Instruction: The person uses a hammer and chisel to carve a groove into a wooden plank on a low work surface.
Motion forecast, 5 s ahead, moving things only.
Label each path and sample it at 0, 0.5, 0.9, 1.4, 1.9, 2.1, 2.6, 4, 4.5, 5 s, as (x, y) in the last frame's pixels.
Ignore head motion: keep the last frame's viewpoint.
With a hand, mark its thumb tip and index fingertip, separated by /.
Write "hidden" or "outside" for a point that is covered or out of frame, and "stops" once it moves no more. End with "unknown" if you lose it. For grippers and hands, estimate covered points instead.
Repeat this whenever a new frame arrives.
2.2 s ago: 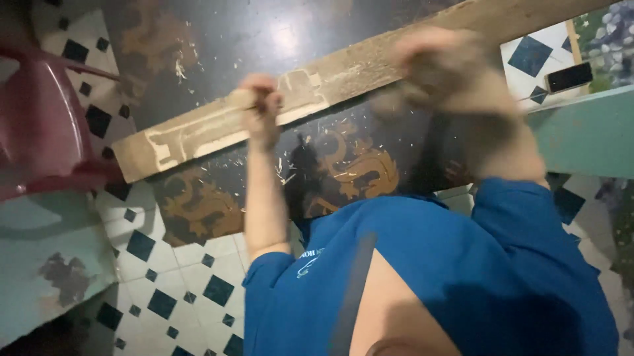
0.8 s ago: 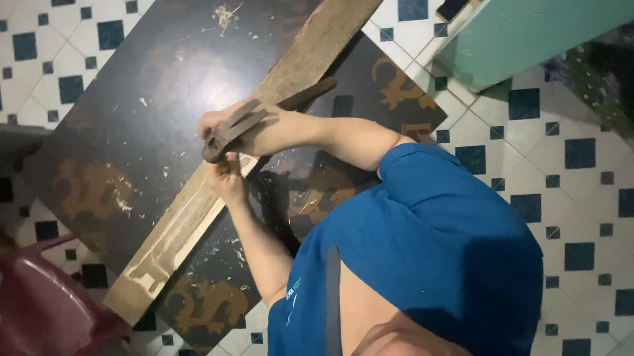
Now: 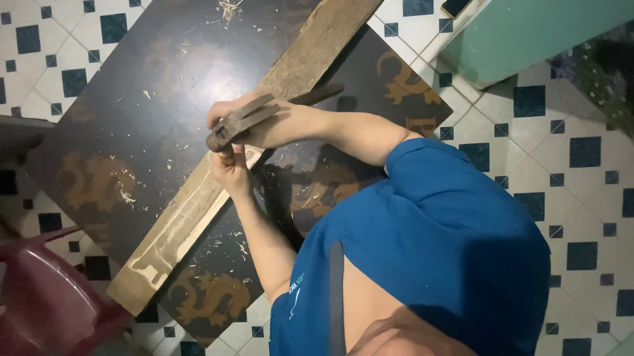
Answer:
claw hammer: (250, 117) (252, 118) (255, 117) (255, 121) (250, 113) (253, 114) (280, 97) (282, 95) (285, 88) (282, 105)
chisel with orange wooden handle: (227, 157) (231, 155) (233, 153) (234, 152) (240, 146) (241, 146) (257, 137) stops
left hand: (239, 143)/(234, 151) (242, 140)/(240, 149) (244, 142)/(241, 150) (245, 139)/(242, 148) (250, 139)/(245, 143) (247, 135)/(245, 141) (258, 132)/(258, 134) (254, 128)/(252, 137) stops
right hand: (230, 135)/(216, 128) (227, 140)/(211, 125) (234, 140)/(215, 129) (231, 140)/(222, 133) (231, 135)/(213, 126) (238, 135)/(217, 126) (265, 118)/(248, 102) (276, 116)/(258, 94) (276, 111)/(261, 87) (275, 122)/(259, 102)

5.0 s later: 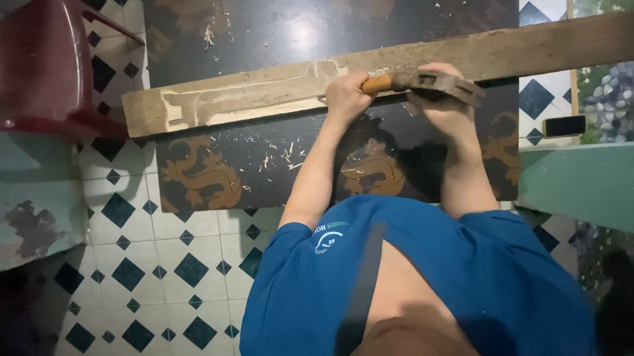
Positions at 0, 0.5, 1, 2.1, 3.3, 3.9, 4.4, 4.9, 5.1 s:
claw hammer: (439, 86) (441, 76) (439, 87) (436, 76) (455, 78) (435, 66) (430, 70) (440, 63) (449, 49)
left hand: (371, 84)/(365, 86) (368, 85)/(373, 72) (368, 95)/(372, 84) (363, 86)/(367, 77) (361, 84)/(369, 77) (368, 83)/(370, 74) (365, 80)/(370, 68) (364, 83)/(367, 72) (367, 81)/(366, 74)
right hand: (413, 93)/(427, 66) (414, 92)/(426, 61) (414, 95)/(424, 75) (411, 91)/(419, 60) (423, 92)/(438, 61) (408, 86)/(418, 54) (404, 87)/(413, 57) (411, 80)/(423, 50) (413, 67)/(417, 38)

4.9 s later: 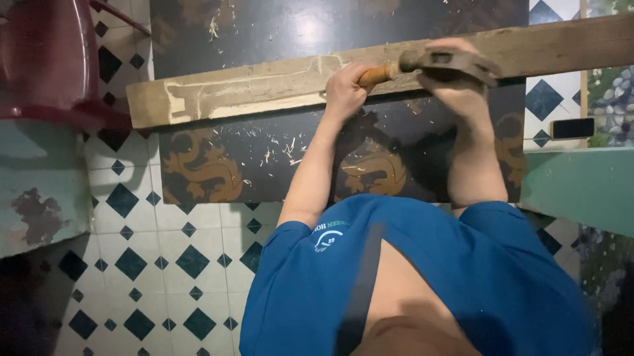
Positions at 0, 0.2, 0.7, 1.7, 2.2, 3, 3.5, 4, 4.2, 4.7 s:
claw hammer: (450, 63) (459, 50) (445, 44) (431, 53) (433, 52) (431, 59) (431, 63) (419, 73) (427, 59) (420, 55)
chisel with orange wooden handle: (365, 78) (366, 77) (351, 69) (358, 82) (356, 79) (351, 79) (340, 75) (328, 76) (340, 79) (341, 78)
left hand: (370, 82)/(375, 71) (374, 80)/(373, 73) (366, 71)/(365, 56) (365, 80)/(366, 75) (363, 81)/(366, 70) (357, 77)/(358, 70) (353, 75)/(353, 66) (344, 71)/(339, 62) (354, 73)/(350, 67) (351, 75)/(352, 68)
right hand: (419, 80)/(432, 50) (422, 67)/(427, 38) (404, 58)/(412, 36) (396, 61)/(399, 43) (409, 56)/(406, 42) (405, 59)/(404, 48) (402, 64)/(403, 58) (395, 74)/(390, 61) (391, 64)/(395, 51) (394, 57)/(388, 47)

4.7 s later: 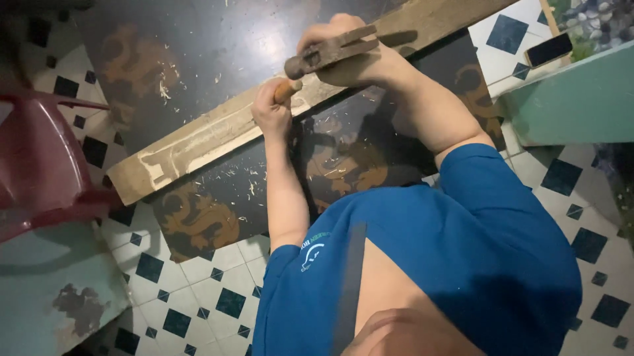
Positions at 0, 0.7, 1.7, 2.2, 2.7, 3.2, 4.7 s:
claw hammer: (337, 51) (345, 50) (334, 71) (325, 58) (330, 43) (335, 46) (319, 66)
chisel with orange wooden handle: (282, 94) (280, 89) (284, 96) (269, 94) (271, 92) (266, 93) (268, 96)
left hand: (290, 88)/(288, 82) (288, 85)/(285, 75) (288, 88)/(286, 82) (276, 90)/(273, 82) (276, 90)/(274, 81) (273, 87)/(269, 79) (277, 92)/(273, 85)
right hand: (315, 61)/(304, 56) (317, 69)/(309, 54) (322, 91)/(305, 65) (298, 87)/(294, 63) (304, 72)/(300, 50) (307, 71)/(302, 49) (294, 98)/(290, 68)

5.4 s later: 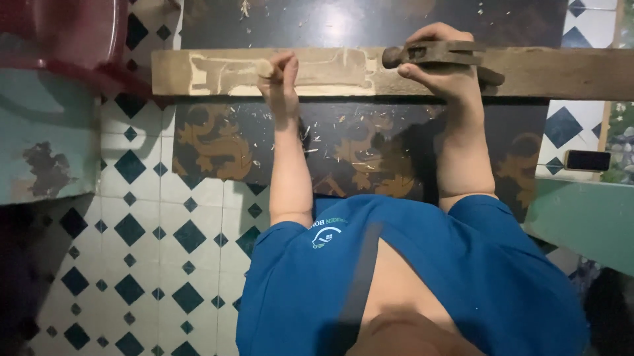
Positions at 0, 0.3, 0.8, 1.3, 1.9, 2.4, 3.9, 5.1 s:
claw hammer: (440, 56) (435, 66) (428, 65) (434, 69) (438, 84) (426, 78) (418, 72) (401, 61)
chisel with orange wooden handle: (269, 72) (297, 72) (341, 79) (352, 83) (353, 84) (350, 79) (340, 77) (330, 70)
left hand: (299, 61)/(295, 59) (314, 68)/(311, 73) (351, 73)/(353, 65) (371, 86)/(366, 69) (374, 92)/(362, 79) (366, 85)/(357, 69) (355, 81)/(345, 66) (346, 77)/(336, 61)
right hand: (396, 72)/(409, 44) (390, 84)/(402, 54) (386, 80)/(396, 50) (392, 87)/(402, 54) (402, 95)/(415, 67) (387, 91)/(397, 66) (381, 83)/(385, 60) (367, 67)/(374, 48)

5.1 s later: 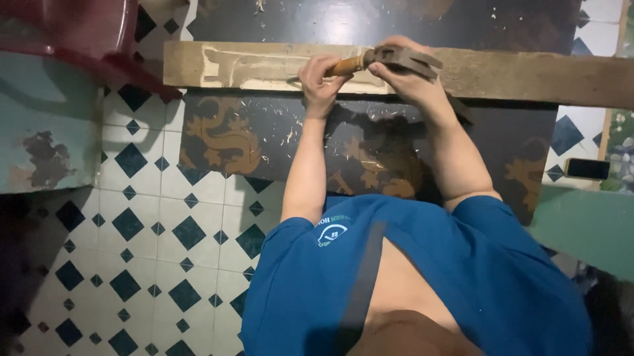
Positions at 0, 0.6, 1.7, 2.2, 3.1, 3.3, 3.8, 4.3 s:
claw hammer: (407, 62) (405, 51) (386, 44) (385, 45) (429, 71) (405, 84) (427, 78) (418, 85)
chisel with orange wooden handle: (335, 69) (333, 64) (326, 63) (322, 64) (338, 75) (337, 75) (347, 79) (340, 79)
left hand: (350, 76)/(340, 60) (345, 74)/(337, 58) (340, 73)/(331, 56) (336, 72)/(325, 56) (359, 82)/(347, 70) (356, 82)/(345, 69) (366, 85)/(357, 76) (362, 85)/(349, 76)
right hand: (373, 67)/(380, 48) (371, 60)/(377, 42) (353, 56)/(360, 40) (352, 56)/(356, 41) (392, 77)/(401, 55) (375, 91)/(379, 64) (394, 85)/(400, 60) (387, 93)/(393, 65)

